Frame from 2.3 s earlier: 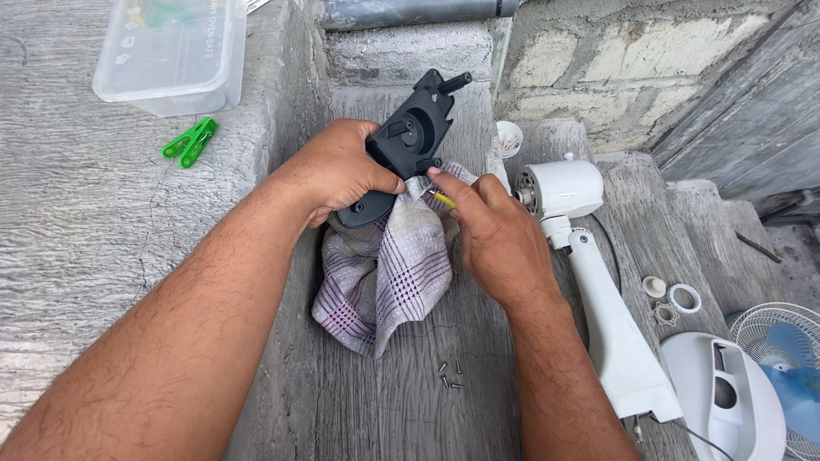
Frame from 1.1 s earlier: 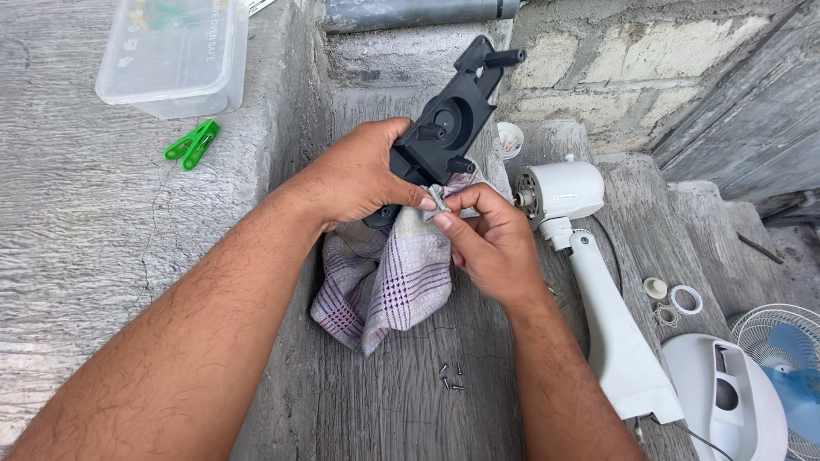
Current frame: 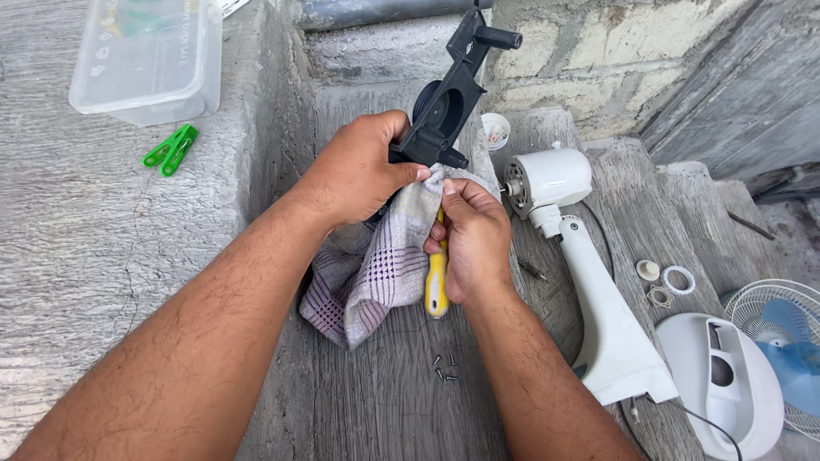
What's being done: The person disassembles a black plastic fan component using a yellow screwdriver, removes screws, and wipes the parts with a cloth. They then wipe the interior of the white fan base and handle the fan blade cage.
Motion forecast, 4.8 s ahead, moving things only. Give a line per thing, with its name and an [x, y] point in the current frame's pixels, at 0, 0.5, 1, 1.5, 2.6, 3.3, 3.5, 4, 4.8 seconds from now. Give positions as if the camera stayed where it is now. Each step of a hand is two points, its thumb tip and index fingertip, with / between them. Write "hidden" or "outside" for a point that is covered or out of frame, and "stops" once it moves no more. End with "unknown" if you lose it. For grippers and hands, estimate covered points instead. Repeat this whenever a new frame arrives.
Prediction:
black plastic fan bracket: [439, 118] [439, 139] [398, 125] [426, 147] [426, 145] [421, 136] [423, 142] [424, 147] [403, 138]
purple checked cloth: [378, 262] [378, 274] [374, 274] [369, 278] stops
yellow screwdriver: [437, 266] [446, 279] [430, 280] [429, 283] [419, 281] [423, 285] [420, 281] [423, 283] [426, 285]
left hand: [426, 173]/[411, 156] [415, 189]/[408, 168] [396, 167]/[380, 152] [398, 191]/[386, 164] [401, 188]/[395, 163] [401, 181]/[390, 156] [396, 185]/[396, 163] [395, 187]/[393, 170] [412, 165]/[384, 172]
right hand: [448, 183]/[437, 193] [433, 203]/[428, 214] [420, 205]/[416, 217] [420, 199]/[414, 217] [417, 197]/[410, 211] stops

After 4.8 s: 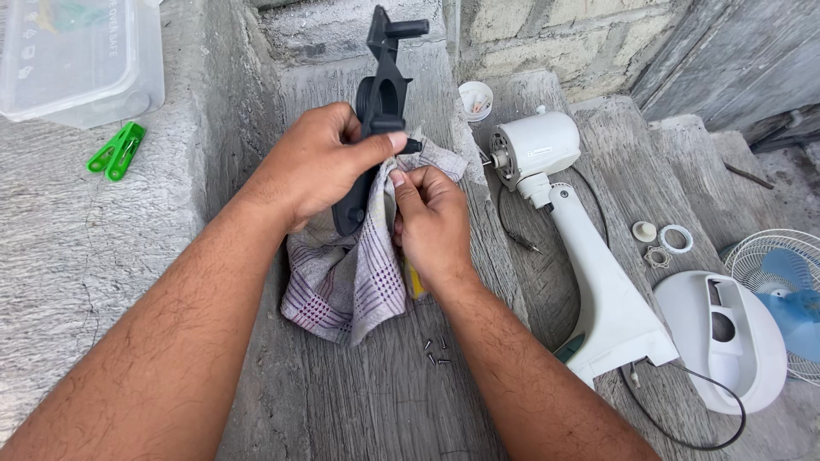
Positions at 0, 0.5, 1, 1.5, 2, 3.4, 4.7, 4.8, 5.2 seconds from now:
black plastic fan bracket: [381, 115] [374, 120] [407, 119] [411, 121] [401, 113] [311, 68] [350, 90] [346, 105] [345, 105]
purple checked cloth: [352, 266] [351, 266] [359, 278] [358, 274] [351, 274] [330, 259] [289, 262] stops
yellow screwdriver: [413, 271] hidden hidden hidden [415, 276] hidden [376, 256] stops
left hand: [391, 145]/[363, 154] [371, 142]/[346, 110] [371, 174]/[371, 147] [379, 161]/[378, 152] [366, 161]/[370, 143] [284, 61]/[311, 79] [259, 63]/[273, 95] stops
right hand: [396, 176]/[396, 197] [396, 177]/[396, 188] [403, 169]/[405, 178] [403, 170]/[400, 184] [391, 170]/[390, 184] [388, 177]/[395, 139] [357, 139]/[382, 98] [359, 151]/[377, 115] [361, 156]/[377, 122]

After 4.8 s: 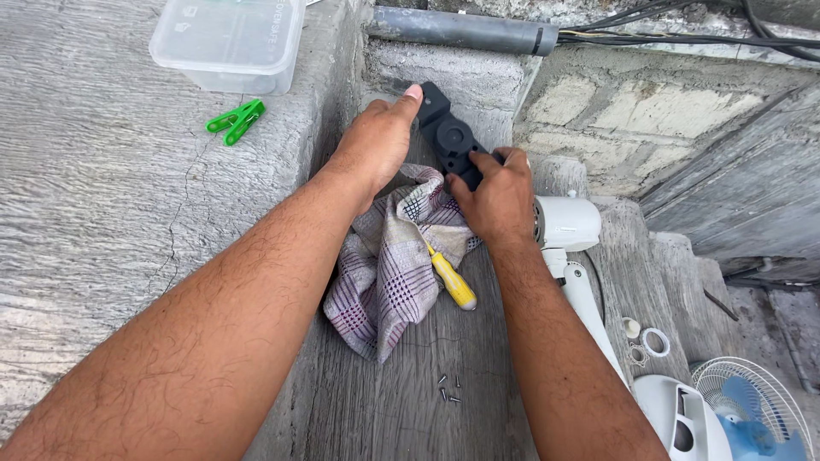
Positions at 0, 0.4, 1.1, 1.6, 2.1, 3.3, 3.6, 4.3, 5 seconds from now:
black plastic fan bracket: [452, 137] [453, 137] [435, 157] [387, 107] [369, 62] [413, 182] [420, 190] [429, 184] [427, 193]
purple checked cloth: [396, 262] [396, 262] [396, 262] [396, 262] [396, 262] [398, 274] [393, 277] [384, 278] [378, 282]
yellow screwdriver: [450, 277] [450, 277] [450, 277] [445, 240] [428, 237] hidden hidden hidden hidden
left hand: [413, 89]/[400, 114] [414, 92]/[401, 116] [448, 132]/[435, 117] [400, 70]/[386, 60] [389, 54]/[379, 34] [425, 175]/[429, 170] [425, 187]/[434, 179] [429, 189]/[440, 169] [423, 200]/[432, 183]
right hand: [451, 180]/[476, 153] [452, 184]/[476, 160] [495, 217]/[472, 216] [443, 254]/[444, 219] [437, 245]/[427, 234] [467, 213]/[474, 199] [460, 217]/[467, 195] [452, 230]/[453, 199] [458, 229]/[458, 192]

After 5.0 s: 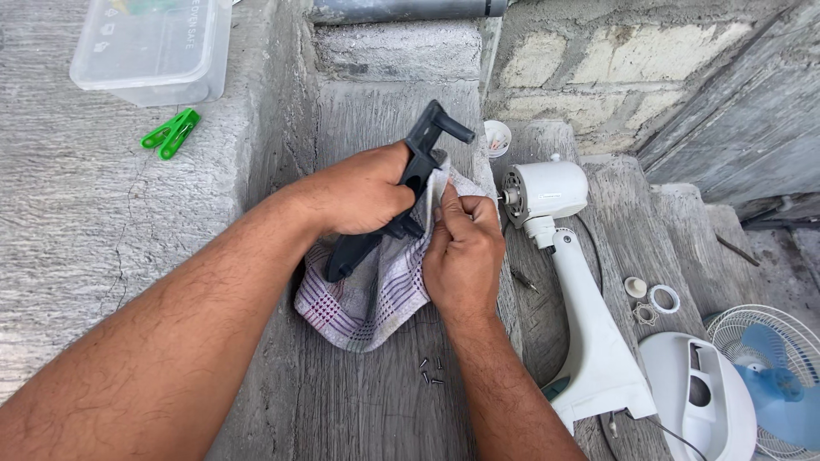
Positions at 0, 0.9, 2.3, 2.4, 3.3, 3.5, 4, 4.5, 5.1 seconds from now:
black plastic fan bracket: [410, 187] [398, 190] [379, 236] stops
yellow screwdriver: hidden hidden [455, 259] [456, 258] [497, 258] [498, 259] [501, 268] [462, 271] [457, 269]
left hand: [406, 195]/[414, 176] [391, 197]/[400, 191] [417, 212]/[383, 225] [416, 214]/[382, 223] [415, 217]/[378, 227] [417, 219]/[379, 224] stops
right hand: [446, 219]/[441, 182] [420, 242]/[400, 224] [413, 253]/[401, 250] [420, 254]/[402, 251] [423, 262]/[401, 253] [421, 259]/[402, 257] [423, 260]/[405, 255] [423, 261]/[415, 254] [416, 261]/[410, 256]

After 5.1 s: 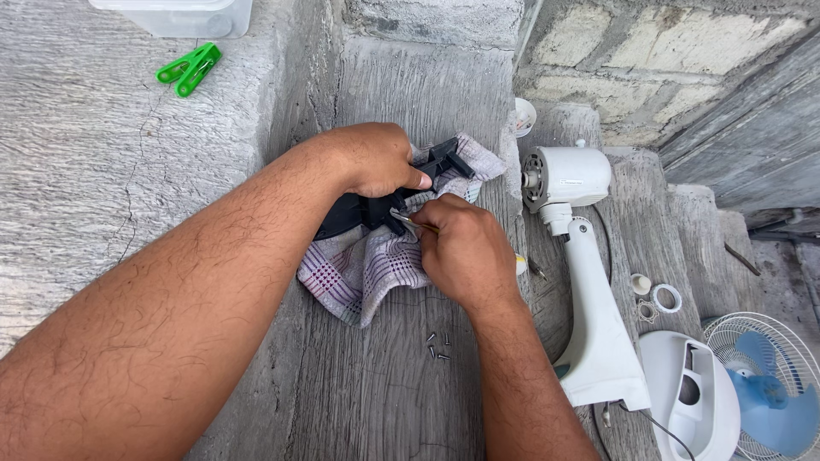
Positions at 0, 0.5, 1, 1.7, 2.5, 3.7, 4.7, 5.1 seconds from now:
black plastic fan bracket: [389, 201] [387, 203] [384, 205] [384, 207] [378, 200] [377, 205] [368, 202] [368, 201]
yellow screwdriver: [468, 243] [507, 257] [484, 302] [500, 288] [484, 284] [482, 300] [472, 298] [513, 293]
left hand: [429, 185]/[395, 184] [424, 192]/[393, 182] [424, 194]/[394, 183] [419, 194]/[388, 184] [414, 188]/[391, 174] [413, 187]/[382, 177] [412, 188]/[388, 178] [407, 187]/[373, 175]
right hand: [424, 229]/[418, 222] [423, 236]/[404, 230] [407, 248]/[397, 230] [416, 235]/[406, 227] [401, 240]/[389, 232] [404, 239]/[395, 225] [396, 241]/[387, 233] [418, 238]/[410, 229]

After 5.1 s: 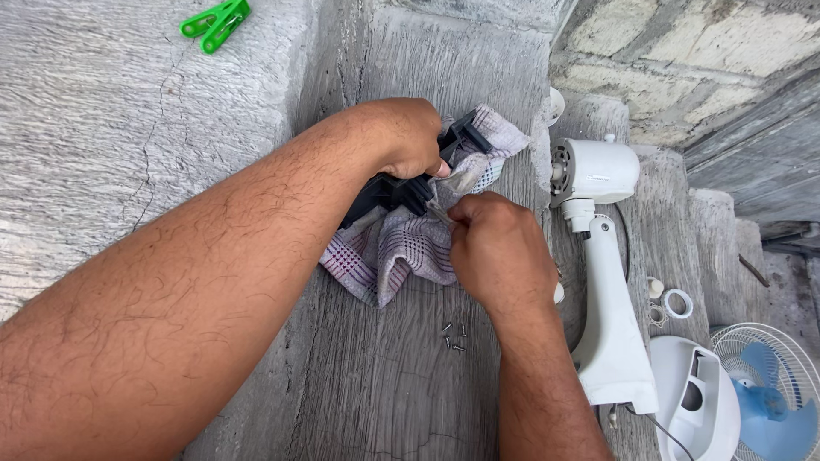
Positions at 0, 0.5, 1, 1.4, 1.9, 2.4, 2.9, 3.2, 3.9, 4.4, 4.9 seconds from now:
black plastic fan bracket: [404, 187] [403, 186] [401, 192] [424, 129] [633, 168] outside outside outside outside outside outside
yellow screwdriver: [556, 291] [532, 274] [528, 276] [454, 207] [640, 438] outside outside outside outside outside outside
left hand: [446, 174]/[410, 159] [446, 176]/[412, 168] [445, 180]/[411, 170] [444, 122]/[416, 96] [622, 197]/[614, 171] outside outside outside outside outside outside
right hand: [457, 228]/[449, 218] [443, 217]/[432, 209] [442, 222]/[434, 215] [454, 217]/[456, 207] [724, 370]/[673, 333] outside outside outside outside outside outside

